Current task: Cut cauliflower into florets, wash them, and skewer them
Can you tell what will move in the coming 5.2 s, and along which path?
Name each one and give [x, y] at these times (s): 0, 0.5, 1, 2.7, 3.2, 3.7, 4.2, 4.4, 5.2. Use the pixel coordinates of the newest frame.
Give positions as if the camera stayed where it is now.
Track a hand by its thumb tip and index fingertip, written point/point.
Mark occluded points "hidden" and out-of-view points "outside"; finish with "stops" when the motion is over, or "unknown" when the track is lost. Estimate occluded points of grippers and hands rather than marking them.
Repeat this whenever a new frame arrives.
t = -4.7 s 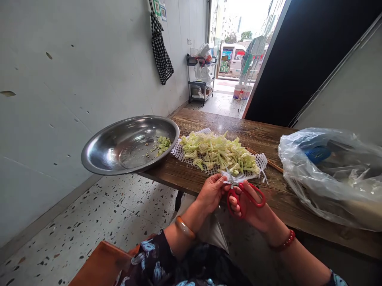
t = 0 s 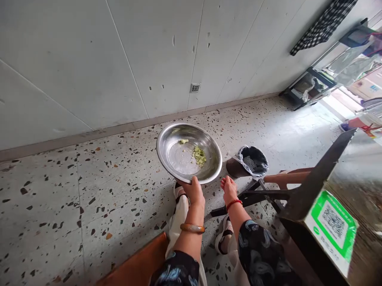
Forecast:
stainless steel basin: hidden hidden [194, 141] [186, 129] [198, 136] [210, 144] [208, 137] [211, 137] [210, 135]
small lined trash bin: [248, 163] [248, 163] [250, 159] [213, 162] [221, 151] stops
small white foam net piece: [249, 162] [249, 162] [249, 162] [249, 162] [249, 162] [249, 162] [249, 162] [242, 165] [204, 177]

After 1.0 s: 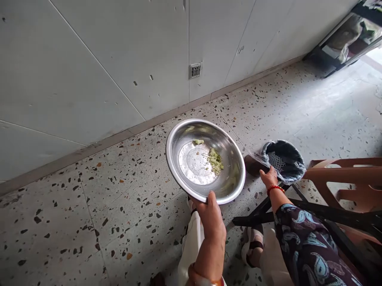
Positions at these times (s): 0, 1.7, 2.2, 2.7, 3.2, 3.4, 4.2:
stainless steel basin: [205, 161] [186, 148] [205, 158] [227, 169] [223, 163] [226, 163] [223, 159]
small lined trash bin: [279, 162] [234, 182] [262, 198] stops
small white foam net piece: [276, 160] [276, 160] [276, 160] [276, 160] [276, 160] [265, 165] [219, 183]
left hand: [211, 190]/[197, 183] [185, 187]/[173, 174] unknown
right hand: [260, 171]/[270, 167] [224, 184]/[223, 182] [228, 197]/[228, 196] [225, 141]/[221, 134] [224, 160]/[227, 153] [213, 162]/[217, 156] [221, 178]/[225, 174]

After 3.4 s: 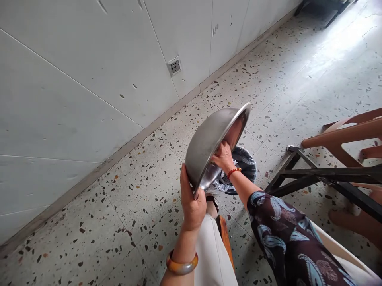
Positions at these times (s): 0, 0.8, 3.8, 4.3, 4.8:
stainless steel basin: [215, 149] [212, 145] [218, 150] [220, 150] [227, 152]
small white foam net piece: [268, 142] [226, 170] [226, 155] [231, 154] [238, 167]
left hand: [196, 186]/[183, 168] [195, 182]/[182, 167] [202, 185]/[195, 172] [204, 185]/[195, 168] [202, 185]/[195, 165]
right hand: [209, 152]/[212, 144] [224, 165]/[227, 160] [218, 154]/[214, 145] [226, 150]/[217, 147] [232, 158]/[223, 155]

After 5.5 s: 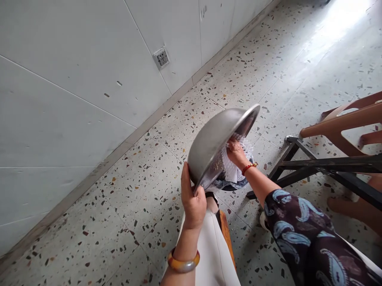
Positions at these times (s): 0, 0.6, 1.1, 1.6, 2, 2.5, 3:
stainless steel basin: [221, 148] [211, 142] [215, 146] [214, 145] [190, 140] [183, 146] [167, 147]
small white foam net piece: [236, 158] [237, 163] [227, 172] [229, 170] [237, 165] [234, 158] [229, 161]
left hand: [195, 184]/[187, 165] [190, 182]/[176, 166] [191, 183]/[180, 166] [189, 182]/[179, 167] [182, 182]/[168, 172] [181, 183]/[171, 175] [174, 183]/[165, 178]
right hand: [230, 148]/[221, 140] [230, 159]/[220, 156] [221, 175]/[211, 176] [216, 165]/[207, 161] [232, 167]/[224, 160] [228, 157]/[225, 148] [225, 184]/[222, 172]

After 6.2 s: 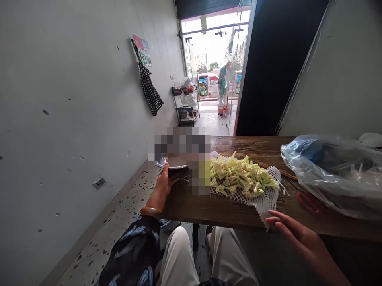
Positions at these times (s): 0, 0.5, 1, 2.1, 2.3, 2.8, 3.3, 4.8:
left hand: [169, 164]/[173, 165] [196, 179]/[194, 171] [193, 174]/[193, 173] [191, 177]/[193, 175] [192, 172]/[192, 174] [200, 170]/[199, 170] [206, 166]/[201, 165] [196, 148]/[198, 152]
right hand: [276, 225]/[268, 215] [279, 218]/[273, 206] [262, 220]/[256, 209] [281, 179]/[284, 183] [276, 177]/[283, 186] [277, 176]/[277, 181] [271, 173]/[274, 180] unknown

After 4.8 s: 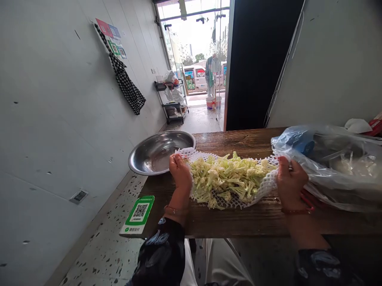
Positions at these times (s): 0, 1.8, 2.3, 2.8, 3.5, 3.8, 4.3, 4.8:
stainless steel basin: [161, 153] hidden outside outside outside outside outside outside
large white foam net sheet: [230, 199] [229, 208] stops
pile of cauliflower florets: [230, 180] [225, 202] stops
handful of cauliflower florets: hidden hidden hidden hidden hidden [228, 192] [243, 267] outside

